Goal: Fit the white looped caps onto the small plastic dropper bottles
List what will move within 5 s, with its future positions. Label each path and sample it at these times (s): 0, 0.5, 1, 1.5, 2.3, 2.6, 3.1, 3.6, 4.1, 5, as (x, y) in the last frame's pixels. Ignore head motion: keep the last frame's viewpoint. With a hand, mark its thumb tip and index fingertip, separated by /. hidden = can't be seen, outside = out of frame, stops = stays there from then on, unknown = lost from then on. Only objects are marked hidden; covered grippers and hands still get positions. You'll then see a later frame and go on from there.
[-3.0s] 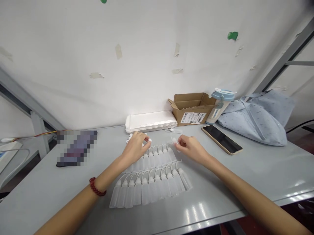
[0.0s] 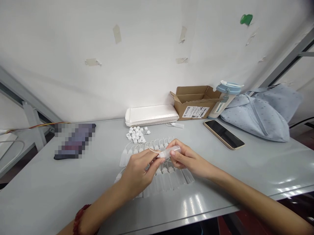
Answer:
small translucent dropper bottle: (170, 151) (169, 154) (168, 154) (166, 155) (168, 158) (166, 157) (166, 158) (180, 128) (176, 128) (175, 130)
white looped cap: (161, 155) (158, 155) (158, 156) (159, 156) (162, 159) (160, 157) (160, 158) (173, 125) (171, 128) (170, 128)
left hand: (162, 158)/(162, 167) (162, 151)/(161, 168) (162, 152)/(164, 168) (161, 160)/(161, 165) (161, 163)/(162, 164) (159, 154)/(158, 172) (161, 161)/(160, 169) (142, 138)/(144, 141) (144, 138)/(145, 139) (145, 140)/(147, 138)
right hand: (171, 150)/(170, 153) (169, 158)/(167, 153) (170, 154)/(167, 153) (169, 150)/(171, 160) (169, 150)/(184, 162) (170, 152)/(180, 162) (169, 149)/(182, 162) (180, 125)/(179, 129) (179, 129)/(178, 126) (172, 149)/(179, 152)

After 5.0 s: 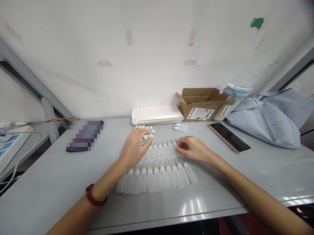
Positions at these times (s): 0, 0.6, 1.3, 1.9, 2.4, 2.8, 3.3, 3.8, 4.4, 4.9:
small translucent dropper bottle: (177, 147) (178, 143) (180, 158) (174, 148) (172, 147) (173, 150) (174, 151) stops
white looped cap: (151, 136) (160, 144) (167, 150) (165, 146) (164, 144) (164, 146) (166, 150) stops
left hand: (151, 138)/(152, 136) (161, 146)/(161, 145) (170, 151)/(172, 150) (166, 147)/(168, 147) (164, 145)/(165, 143) (167, 146)/(167, 144) (169, 151)/(170, 151) (170, 148)/(172, 152) (170, 153)/(172, 151) (169, 155)/(173, 152)
right hand: (176, 149)/(183, 152) (178, 142)/(180, 148) (179, 153)/(177, 163) (175, 144)/(169, 145) (175, 146)/(170, 148) (175, 147)/(171, 151) (174, 145)/(172, 150) (175, 142)/(168, 148) (175, 142)/(166, 145) (175, 143)/(166, 145)

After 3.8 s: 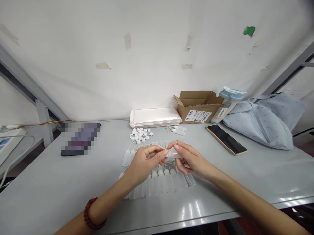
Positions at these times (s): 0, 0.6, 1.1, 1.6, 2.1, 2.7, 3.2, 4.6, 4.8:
small translucent dropper bottle: (175, 154) (174, 153) (174, 153) (174, 154) (172, 158) (171, 154) (172, 152) (173, 153) (173, 147)
left hand: (168, 151)/(170, 155) (169, 156)/(170, 154) (168, 158)/(171, 155) (168, 159)/(170, 156) (169, 157)/(167, 170) (168, 155)/(162, 170) (167, 152)/(165, 170) (167, 157)/(166, 168) (157, 148)/(157, 153)
right hand: (174, 144)/(167, 151) (173, 145)/(164, 148) (174, 145)/(164, 148) (173, 146)/(164, 149) (171, 153)/(165, 151) (172, 152)/(170, 155) (173, 152)/(170, 152) (173, 152)/(170, 152) (174, 146)/(172, 147)

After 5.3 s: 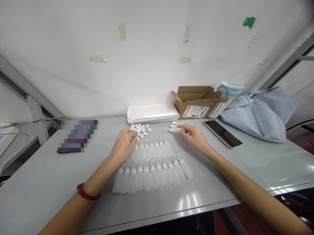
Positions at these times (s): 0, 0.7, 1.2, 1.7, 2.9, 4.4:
white looped cap: hidden (139, 138) (139, 138) (139, 138) (160, 145) (158, 145)
left hand: (136, 137)/(138, 135) (139, 138)/(141, 138) (140, 139)/(140, 139) (140, 139)/(140, 140) (159, 145)/(160, 149) (160, 143)/(159, 155)
right hand: (179, 131)/(177, 128) (185, 129)/(182, 126) (172, 149)/(168, 152) (171, 146)/(165, 149) (170, 147)/(172, 149) (169, 146)/(169, 143)

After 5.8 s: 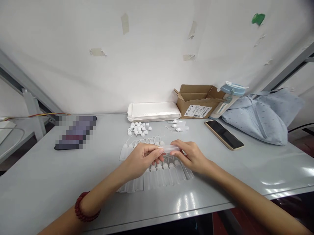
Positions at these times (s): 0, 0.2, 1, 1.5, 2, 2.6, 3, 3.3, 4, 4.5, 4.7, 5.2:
small translucent dropper bottle: (171, 149) (170, 149) (170, 151) (172, 147) (171, 148) (173, 148) (184, 128) (185, 132) stops
white looped cap: (161, 149) (161, 150) (160, 152) (163, 148) (162, 148) (164, 149) (177, 126) (178, 132) stops
small translucent dropper bottle: hidden hidden hidden hidden hidden hidden (163, 149) (163, 149) (163, 149) (163, 149) (163, 149) (166, 142)
left hand: (165, 149)/(164, 163) (163, 151)/(159, 164) (160, 142)/(159, 157) (166, 148)/(161, 162) (162, 143)/(162, 161) (164, 148)/(159, 161) (138, 131)/(140, 130) (143, 133)/(146, 132) (143, 136)/(147, 135) (145, 135)/(148, 133) (146, 135)/(149, 134) (149, 137)/(150, 135)
right hand: (171, 151)/(170, 152) (171, 150)/(173, 156) (170, 154)/(165, 149) (171, 151)/(168, 144) (171, 152)/(167, 145) (171, 150)/(170, 150) (185, 127)/(181, 128) (186, 132)/(183, 131) (184, 132)/(182, 127) (171, 147)/(164, 147) (169, 150)/(162, 151) (168, 147)/(163, 147)

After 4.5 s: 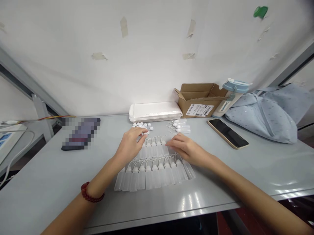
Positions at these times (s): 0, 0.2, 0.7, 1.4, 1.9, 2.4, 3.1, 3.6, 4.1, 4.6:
small translucent dropper bottle: (164, 148) (165, 148) (168, 141) (167, 150) (170, 148) (172, 148) (170, 149) (171, 149) (171, 150) (169, 145)
white looped cap: (147, 133) (147, 134) (149, 136) (160, 142) (162, 144) (163, 144) (162, 147) (162, 147) (162, 149) (160, 145)
left hand: (146, 135)/(149, 133) (147, 135)/(151, 134) (150, 137)/(152, 135) (162, 141)/(161, 138) (163, 143)/(160, 137) (164, 145)/(162, 138) (164, 149)/(166, 146) (165, 151)/(167, 145) (166, 152)/(166, 145) (163, 144)/(161, 151)
right hand: (172, 146)/(165, 147) (171, 149)/(163, 151) (170, 147)/(165, 147) (169, 157)/(166, 156) (172, 147)/(170, 148) (173, 144)/(173, 143) (172, 145)/(172, 144) (171, 145)/(171, 145) (170, 146)/(170, 146) (169, 148)/(170, 145)

